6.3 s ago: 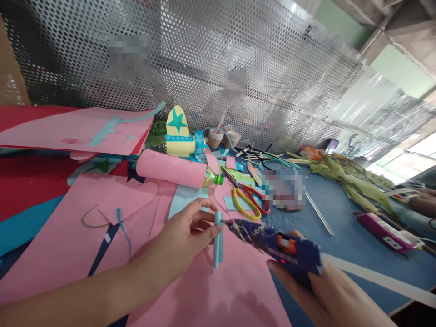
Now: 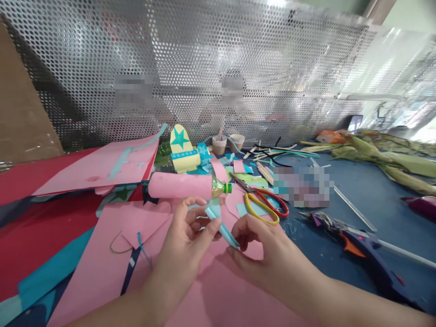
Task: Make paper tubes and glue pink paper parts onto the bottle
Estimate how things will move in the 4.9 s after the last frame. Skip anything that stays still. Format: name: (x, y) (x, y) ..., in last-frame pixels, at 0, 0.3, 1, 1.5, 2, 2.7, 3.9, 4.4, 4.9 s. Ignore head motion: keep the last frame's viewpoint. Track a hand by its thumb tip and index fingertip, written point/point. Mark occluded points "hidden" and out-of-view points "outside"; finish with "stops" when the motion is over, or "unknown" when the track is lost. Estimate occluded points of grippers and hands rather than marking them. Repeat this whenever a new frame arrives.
light blue paper tube: (223, 228) (222, 225) (222, 223) (231, 221) (232, 225) (234, 232) (234, 245) (231, 250) (238, 229)
left hand: (221, 218)/(203, 207) (226, 215)/(215, 204) (228, 214)/(218, 221) (225, 225)/(228, 220) (225, 229)/(227, 231) (230, 245)/(234, 247) (233, 240)/(233, 260) (236, 243)/(235, 258) (229, 235)/(236, 235)
right hand: (237, 250)/(235, 245) (241, 243)/(239, 245) (238, 231)/(233, 237) (241, 221)/(234, 220) (238, 224)/(235, 222) (244, 230)/(230, 220) (243, 235)/(237, 231) (242, 231)/(243, 232) (240, 228)/(240, 233)

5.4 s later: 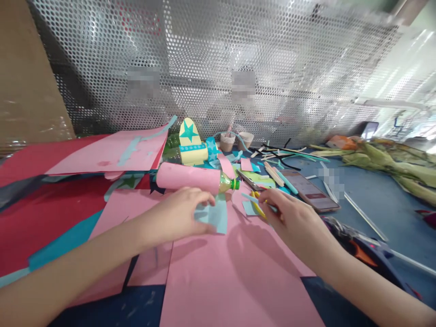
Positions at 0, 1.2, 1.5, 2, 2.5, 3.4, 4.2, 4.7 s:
light blue paper sheet: (213, 216) (224, 239) (224, 240) (224, 238) (224, 239) (223, 233) stops
left hand: (213, 226)/(214, 210) (205, 279)/(207, 280) (204, 270)/(205, 275) (210, 268)/(212, 273) (207, 268)/(212, 272) (210, 261)/(211, 274) (216, 251)/(211, 269) (215, 248)/(211, 267)
right hand: (263, 202)/(259, 203) (239, 265)/(238, 270) (237, 266)/(239, 268) (237, 268)/(237, 268) (237, 264)/(231, 266) (240, 254)/(240, 260) (233, 262)/(230, 266) (235, 252)/(235, 262)

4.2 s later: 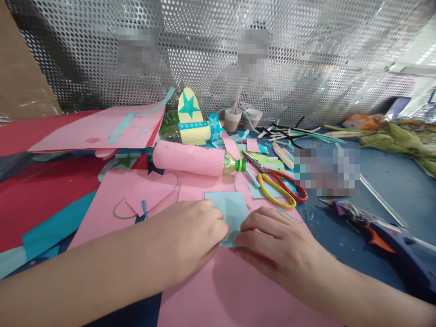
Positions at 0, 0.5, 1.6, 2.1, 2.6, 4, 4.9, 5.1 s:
left hand: (219, 235)/(213, 252) (217, 231)/(213, 250) (220, 236)/(217, 255) (212, 243)/(211, 257) unknown
right hand: (237, 247)/(234, 250) (240, 236)/(239, 246) (239, 242)/(238, 250) (237, 244)/(235, 252) (239, 244)/(234, 252) (238, 249)/(235, 258) (242, 247)/(238, 255) (240, 245)/(239, 253)

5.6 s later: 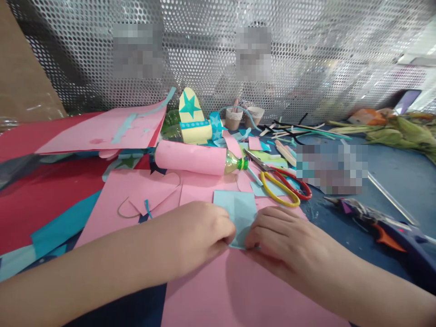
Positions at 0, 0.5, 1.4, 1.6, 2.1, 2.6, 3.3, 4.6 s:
left hand: (220, 238)/(220, 254) (218, 236)/(221, 253) (214, 244)/(225, 254) (214, 245)/(224, 255) (216, 246)/(224, 259) (218, 244)/(224, 255) (221, 239)/(224, 257) (223, 236)/(223, 253)
right hand: (247, 244)/(249, 254) (252, 243)/(256, 256) (249, 243)/(250, 253) (249, 243)/(250, 251) (249, 245)/(249, 253) (247, 244)/(250, 255) (248, 243)/(250, 252) (256, 241)/(257, 256)

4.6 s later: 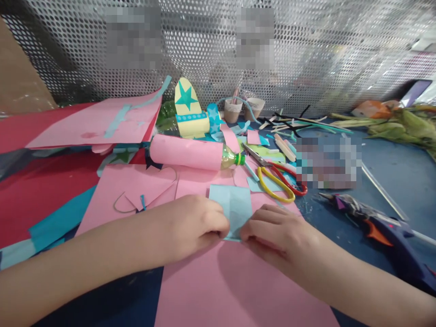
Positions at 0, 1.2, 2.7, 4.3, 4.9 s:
right hand: (247, 237)/(248, 251) (242, 234)/(242, 243) stops

